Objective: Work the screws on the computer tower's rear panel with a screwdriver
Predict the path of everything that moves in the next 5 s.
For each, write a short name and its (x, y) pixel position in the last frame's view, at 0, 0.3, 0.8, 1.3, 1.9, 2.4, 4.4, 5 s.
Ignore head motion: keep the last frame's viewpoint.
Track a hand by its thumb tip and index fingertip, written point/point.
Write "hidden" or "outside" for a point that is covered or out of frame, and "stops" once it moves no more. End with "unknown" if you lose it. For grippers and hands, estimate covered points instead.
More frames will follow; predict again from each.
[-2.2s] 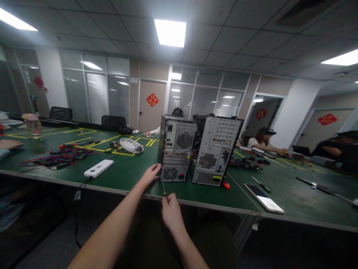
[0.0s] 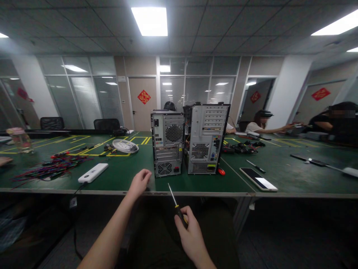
black and yellow screwdriver: (177, 207) (189, 201) (190, 195) (189, 193) (189, 192) (188, 192) (184, 188) (185, 192)
left hand: (151, 173)/(150, 178) (177, 176)/(175, 178) (179, 168)/(179, 174) (179, 168)/(180, 175) (179, 169)/(181, 175) (178, 171)/(180, 177) (178, 176)/(174, 174) (182, 180)/(176, 176)
right hand: (175, 214)/(178, 219) (186, 207)/(189, 211) (191, 204)/(189, 201) (191, 202)/(189, 193) (191, 201)/(188, 193) (192, 200)/(189, 192) (186, 195)/(184, 190) (188, 206)/(187, 196)

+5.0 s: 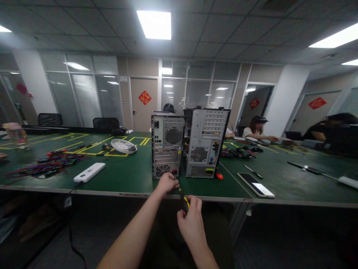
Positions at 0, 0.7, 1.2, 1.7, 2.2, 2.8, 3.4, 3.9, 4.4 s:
left hand: (180, 182)/(173, 178) (161, 170)/(150, 160) (162, 170)/(154, 161) stops
right hand: (184, 209)/(184, 199) (185, 207)/(182, 200) (182, 208)/(180, 200) (186, 205)/(183, 199) (186, 207)/(187, 198) (186, 204)/(185, 198) (187, 202)/(185, 196) (183, 199)/(181, 196) (175, 202)/(173, 194)

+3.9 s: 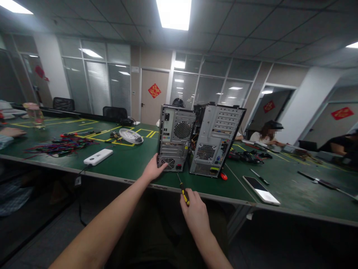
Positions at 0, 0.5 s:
right hand: (184, 194)/(183, 191) (177, 197)/(176, 189)

